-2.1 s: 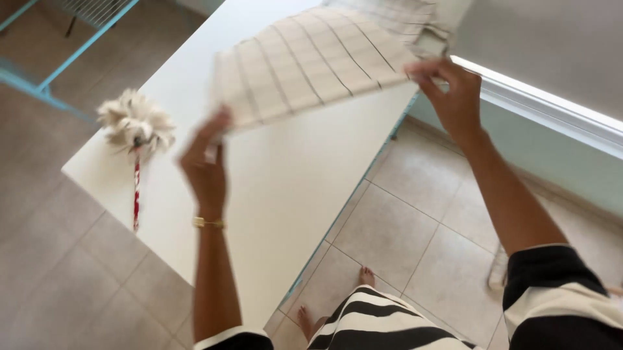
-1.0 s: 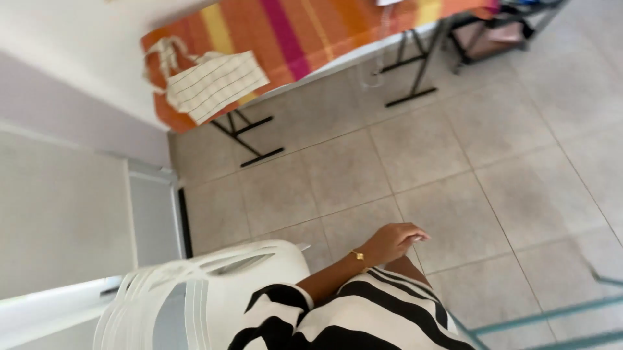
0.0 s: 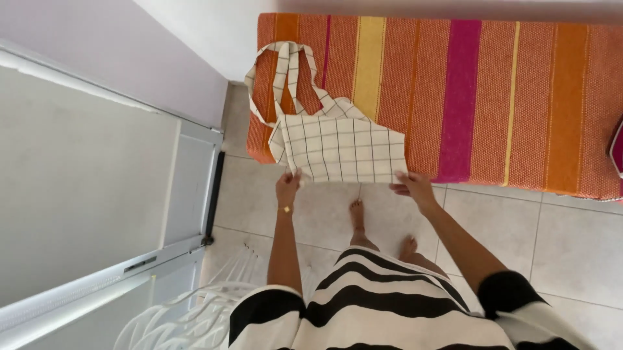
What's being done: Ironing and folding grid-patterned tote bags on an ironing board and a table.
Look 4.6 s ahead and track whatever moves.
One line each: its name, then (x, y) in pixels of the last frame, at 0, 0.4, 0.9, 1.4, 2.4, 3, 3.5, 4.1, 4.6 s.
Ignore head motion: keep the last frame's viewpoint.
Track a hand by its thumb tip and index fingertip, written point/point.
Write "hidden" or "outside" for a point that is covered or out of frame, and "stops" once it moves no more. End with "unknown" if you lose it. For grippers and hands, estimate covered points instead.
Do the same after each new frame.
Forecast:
cream grid-patterned tote bag: (339, 148) (418, 224) (524, 194) (473, 108) (468, 104) (461, 108) (458, 111) (465, 104) (473, 101)
left hand: (301, 170)/(298, 173) (317, 261)/(317, 257) (389, 126)/(388, 123) (394, 93)/(374, 90) (445, 106)/(455, 94) (446, 100)/(449, 97) (450, 99)/(446, 95) (443, 93)/(444, 91) (467, 104)/(479, 95)
right hand: (396, 170)/(396, 175) (548, 240)/(571, 260) outside (532, 112)/(547, 103) (459, 109)/(460, 91) (468, 99)/(466, 96) (464, 105)/(467, 95) (469, 84)/(478, 81) (481, 86)/(487, 84)

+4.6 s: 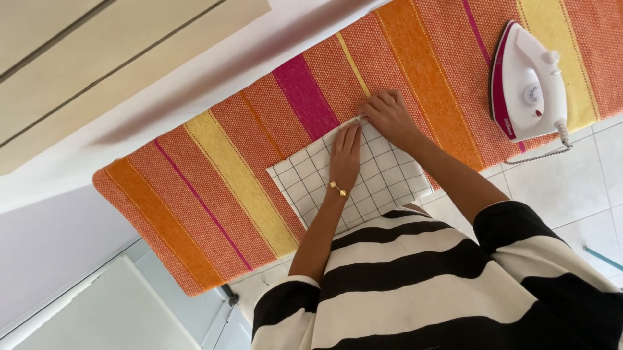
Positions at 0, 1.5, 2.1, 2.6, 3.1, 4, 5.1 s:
cream grid-patterned tote bag: (354, 177) (345, 168) (347, 166) (354, 177) (350, 177) (342, 181) (354, 175)
white and magenta iron: (528, 85) (528, 85) (462, 175) (404, 142) (383, 133) (354, 153) (310, 167)
left hand: (357, 140)/(362, 125) (401, 151)/(391, 106) (381, 128)/(390, 108) (364, 143)/(365, 122) (351, 151)/(346, 130) (330, 164)/(320, 144) (287, 164)/(274, 164)
right hand: (358, 116)/(362, 112) (524, 118)/(562, 103) (460, 189)/(475, 201) (402, 149)/(413, 159) (382, 141)/(394, 144) (349, 160)/(368, 154) (305, 177)/(324, 173)

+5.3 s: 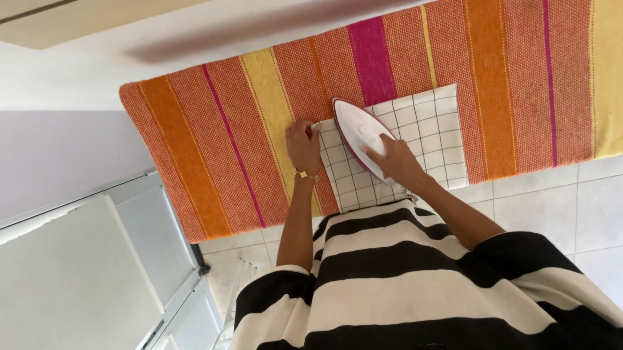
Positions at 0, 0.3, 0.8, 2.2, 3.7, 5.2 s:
white and magenta iron: (364, 139) (355, 138) (348, 139) (447, 114) (395, 138) (469, 163)
left hand: (321, 123)/(314, 128) (314, 125)/(313, 129) (312, 123)/(313, 127) (312, 121)/(310, 125) (360, 131)/(349, 106) (398, 118)/(385, 90)
right hand: (361, 150)/(376, 149) (352, 150)/(368, 146) (344, 150)/(360, 147) (450, 116)/(455, 132) (393, 146)/(407, 151) (484, 165)/(491, 169)

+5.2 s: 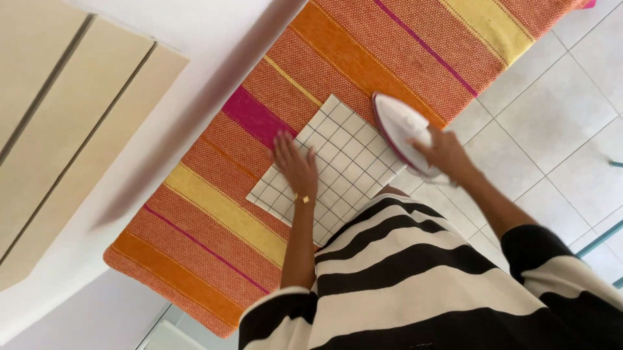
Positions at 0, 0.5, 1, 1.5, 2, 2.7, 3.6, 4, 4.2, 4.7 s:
cream grid-patterned tote bag: (326, 170) (343, 173) (350, 267) (353, 273) (310, 185) (306, 191) (290, 197) (290, 199) (289, 196) (289, 193)
white and magenta iron: (407, 134) (463, 60) (463, 60) (463, 60) (463, 60) (409, 99) (327, 139) (323, 127) (311, 143) (280, 176)
left hand: (313, 145)/(287, 131) (344, 121)/(341, 123) (316, 333)/(311, 321) (231, 296)/(249, 309) (229, 202)/(232, 207) (237, 214)/(226, 208) (251, 206)/(230, 197) (250, 207)/(229, 197) stops
right hand: (401, 144)/(416, 139) (381, 145)/(373, 110) (421, 209)/(417, 199) (406, 179)/(410, 171) (344, 94)/(341, 78) (408, 118)/(421, 117) (307, 154)/(323, 143) (302, 140)/(320, 142) (288, 160)/(311, 161) (261, 202)/(279, 191)

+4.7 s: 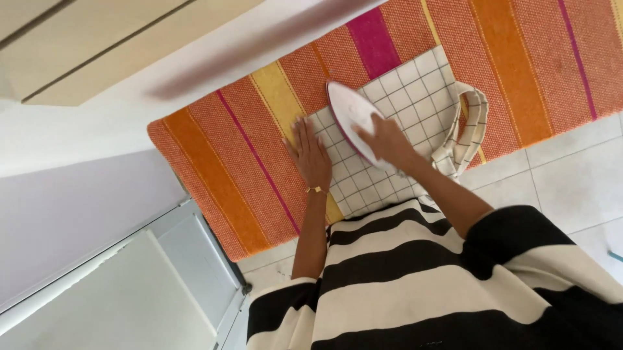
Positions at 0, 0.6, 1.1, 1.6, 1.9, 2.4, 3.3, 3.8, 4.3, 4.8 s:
cream grid-patterned tote bag: (382, 134) (387, 134) (387, 134) (380, 135) (376, 134) (383, 138) (374, 138) (387, 136) (388, 135) (425, 155)
white and magenta iron: (358, 122) (324, 139) (324, 142) (348, 137) (364, 131) (383, 124) (424, 94) (422, 82) (543, 44) (560, 41)
left hand: (318, 138)/(307, 118) (289, 150)/(278, 133) (286, 152)/(274, 133) (318, 139)/(304, 121) (320, 138)/(304, 121) (316, 118)/(314, 112) (343, 126)/(334, 105) (342, 126)/(328, 104) (314, 144)/(293, 141) (365, 171)/(343, 161)
right hand: (353, 130)/(368, 130) (318, 145)/(332, 143) (320, 147)/(334, 145) (344, 142)/(362, 142) (362, 135)/(377, 136) (380, 128)/(397, 132) (421, 93)/(437, 101) (421, 84)/(432, 87) (540, 37)/(550, 51) (357, 162)/(352, 151)

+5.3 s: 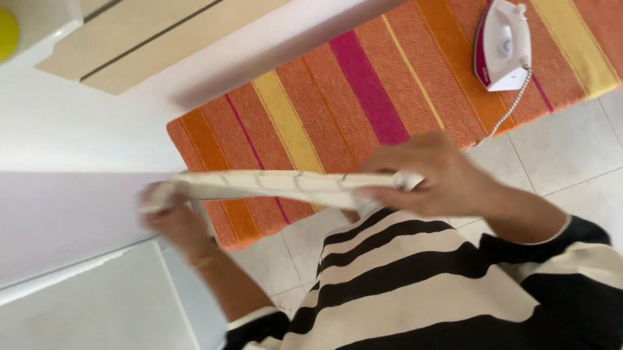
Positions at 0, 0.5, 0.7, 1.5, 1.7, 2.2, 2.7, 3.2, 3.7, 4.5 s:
cream grid-patterned tote bag: (287, 187) (352, 122) (388, 126) (371, 99) (340, 30) (373, 86) (379, 122) (386, 115) (378, 118) (371, 130)
white and magenta iron: (502, 47) (502, 47) (502, 47) (502, 47) (502, 47) (502, 47) (502, 47) (499, 47) (465, 135) (420, 70)
left hand: (175, 188)/(174, 186) (347, 12)/outside (414, 47)/(415, 26) (273, 154)/(272, 152) (224, 67)/(223, 77) (305, 160)/(290, 152) (340, 196)/(336, 194) (401, 141)/(408, 127) (421, 96)/(438, 85) (380, 69)/(383, 56)
right hand: (364, 193)/(351, 182) (431, 150)/(427, 152) (458, 147)/(467, 156) (458, 39)/(458, 37) outside (470, 92)/(471, 104) (467, 146)/(469, 147) (500, 49)/(540, 24) (463, 139)/(476, 146) (420, 67)/(428, 72)

